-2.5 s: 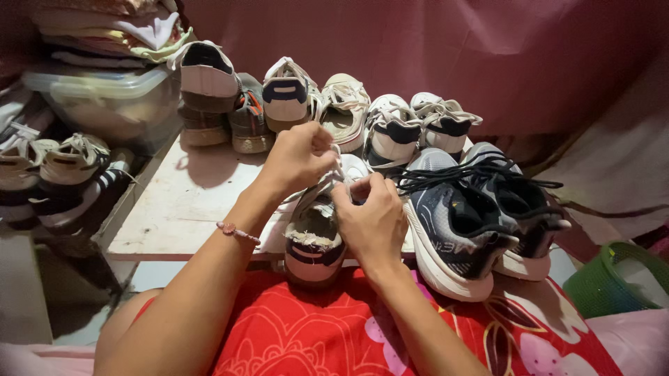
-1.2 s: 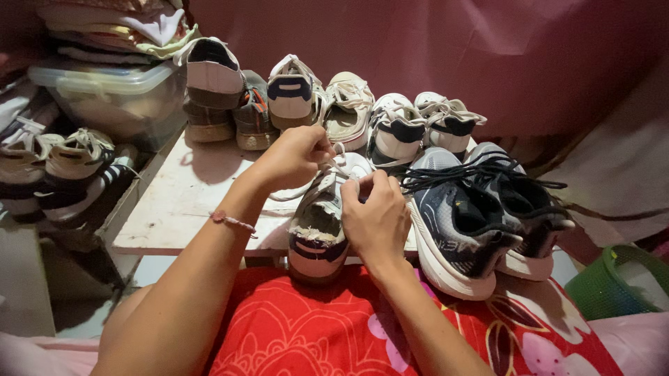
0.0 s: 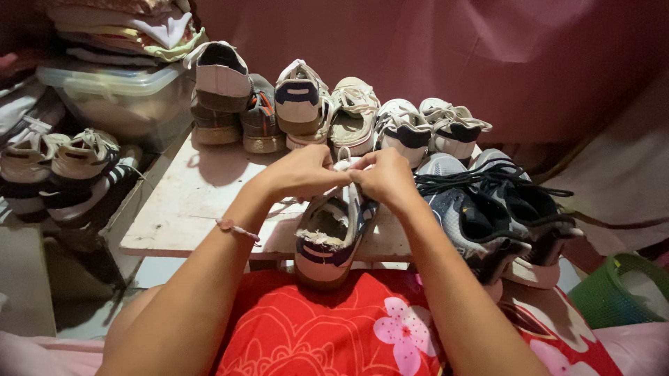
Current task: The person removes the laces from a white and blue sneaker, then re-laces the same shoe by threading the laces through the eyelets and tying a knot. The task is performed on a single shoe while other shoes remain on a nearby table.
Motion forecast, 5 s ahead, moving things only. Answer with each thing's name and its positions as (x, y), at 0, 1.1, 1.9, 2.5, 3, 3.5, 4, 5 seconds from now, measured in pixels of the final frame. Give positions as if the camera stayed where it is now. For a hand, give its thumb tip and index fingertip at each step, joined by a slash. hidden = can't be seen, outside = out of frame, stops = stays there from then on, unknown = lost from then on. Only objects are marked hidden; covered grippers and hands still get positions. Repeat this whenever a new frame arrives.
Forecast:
left hand: (351, 178)/(323, 183) (333, 184)/(316, 183) (330, 168)/(317, 171) stops
right hand: (351, 175)/(356, 171) (373, 165)/(370, 170) (340, 175)/(345, 167) (388, 167)/(386, 167) (347, 171)/(352, 159) (348, 171)/(358, 172) (393, 168)/(396, 174) (358, 167)/(364, 170)

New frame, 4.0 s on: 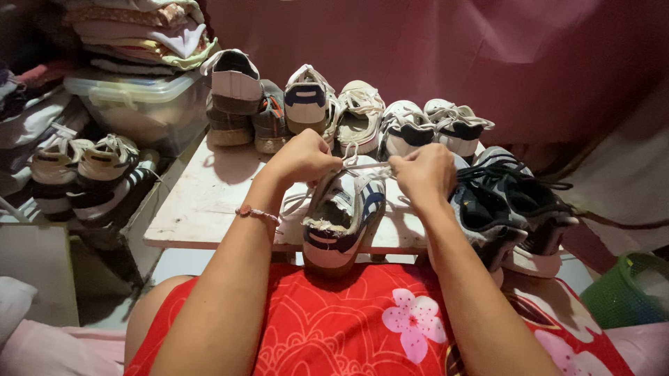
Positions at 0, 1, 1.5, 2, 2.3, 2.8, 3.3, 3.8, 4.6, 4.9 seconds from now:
right hand: (398, 164)/(400, 170) (364, 164)/(369, 167) (377, 153)/(383, 147) (350, 171)/(358, 168) (369, 165)/(377, 167) (380, 169)/(388, 172) (350, 171)/(364, 167) (374, 162)/(383, 166) (346, 175)/(356, 169) (364, 168)/(375, 166)

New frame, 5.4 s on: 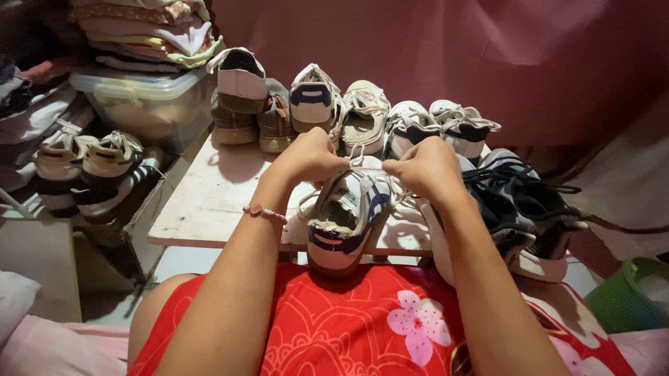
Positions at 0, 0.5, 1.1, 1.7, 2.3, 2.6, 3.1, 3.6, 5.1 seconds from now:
white shoelace: (361, 167) (353, 163) (358, 163) (352, 162) (351, 160) (360, 171) (367, 171) (352, 166) (364, 181)
left hand: (345, 165)/(326, 174) (343, 166)/(326, 173) (343, 164)/(327, 173) (344, 163)/(325, 171) (343, 165)/(321, 168) (351, 168)/(355, 164) (362, 170)/(361, 167) (344, 154)/(341, 165) (361, 166)/(367, 147)
right hand: (385, 168)/(404, 177) (353, 172)/(361, 166) (368, 160)/(379, 171) (359, 170)/(362, 162) (361, 164)/(380, 173) (361, 165)/(356, 181) (375, 170)/(364, 179) (374, 174)/(363, 182) (358, 195)/(371, 183)

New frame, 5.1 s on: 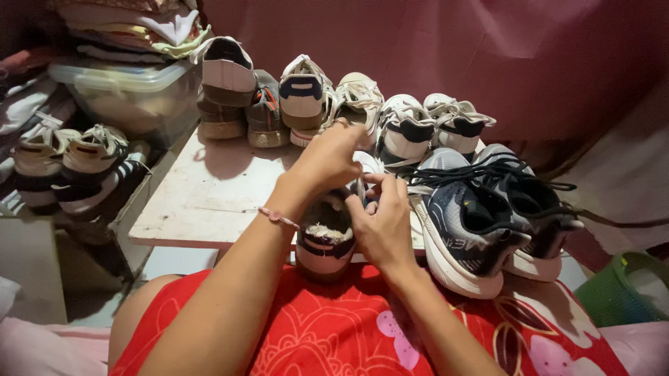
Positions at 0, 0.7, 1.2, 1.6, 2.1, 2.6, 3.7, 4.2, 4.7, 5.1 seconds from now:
white shoelace: (360, 180) (347, 164) (358, 173) (359, 175) (359, 176) (344, 167) (354, 172) (349, 166) (358, 177) (339, 165)
left hand: (357, 165)/(363, 145) (336, 141)/(336, 144) (351, 173)/(360, 169) (347, 162)/(346, 166) (353, 162)/(354, 161) (340, 149)/(327, 154) (345, 160)/(344, 160) (349, 160)/(352, 144) (347, 168)/(348, 168) (319, 148)/(316, 161)

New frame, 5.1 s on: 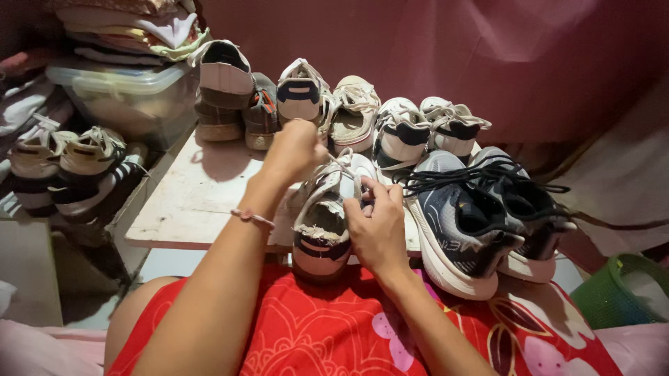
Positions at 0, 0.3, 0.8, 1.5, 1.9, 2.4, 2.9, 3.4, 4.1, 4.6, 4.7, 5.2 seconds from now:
white shoelace: (336, 167) (335, 169) (353, 178) (334, 166) (355, 177) (352, 173) (334, 164) (345, 170) (351, 170) (340, 163) (337, 163) (342, 168)
left hand: (316, 150)/(313, 162) (335, 146)/(331, 144) (344, 174)/(344, 172) (307, 146)/(308, 151) (351, 172)/(346, 166) (342, 162)/(340, 163) (304, 134)/(304, 137) (340, 164)/(346, 160) (343, 159)/(339, 162) (316, 125)/(313, 127) (314, 133)/(307, 129) (323, 114)/(328, 120)

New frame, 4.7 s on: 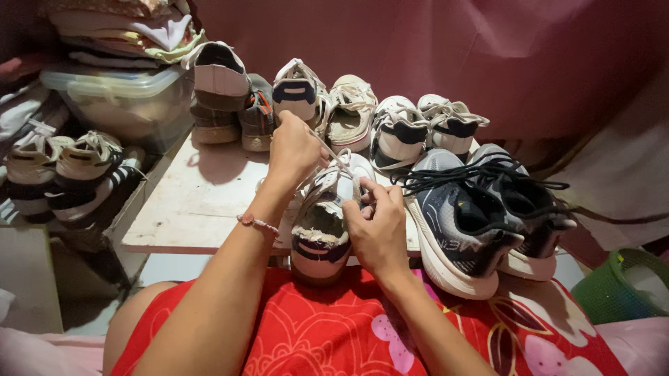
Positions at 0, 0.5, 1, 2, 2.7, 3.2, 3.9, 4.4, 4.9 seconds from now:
white shoelace: (334, 164) (339, 168) (338, 168) (342, 164) (313, 151) (326, 173) (350, 158) (340, 162) (337, 165)
left hand: (310, 133)/(304, 130) (320, 114)/(324, 120) (319, 147)/(316, 143) (340, 171)/(325, 171) (259, 66)/(262, 78) (333, 151)/(318, 157) (342, 177)/(315, 175) (344, 168)/(327, 173) (323, 152)/(322, 162)
right hand: (350, 201)/(360, 182) (351, 201)/(360, 182) (350, 202)/(359, 183) (344, 200)/(360, 184) (344, 169)/(335, 157) (340, 163)/(346, 164) (391, 133)/(394, 135) (346, 169)/(348, 162) (350, 164)/(356, 163)

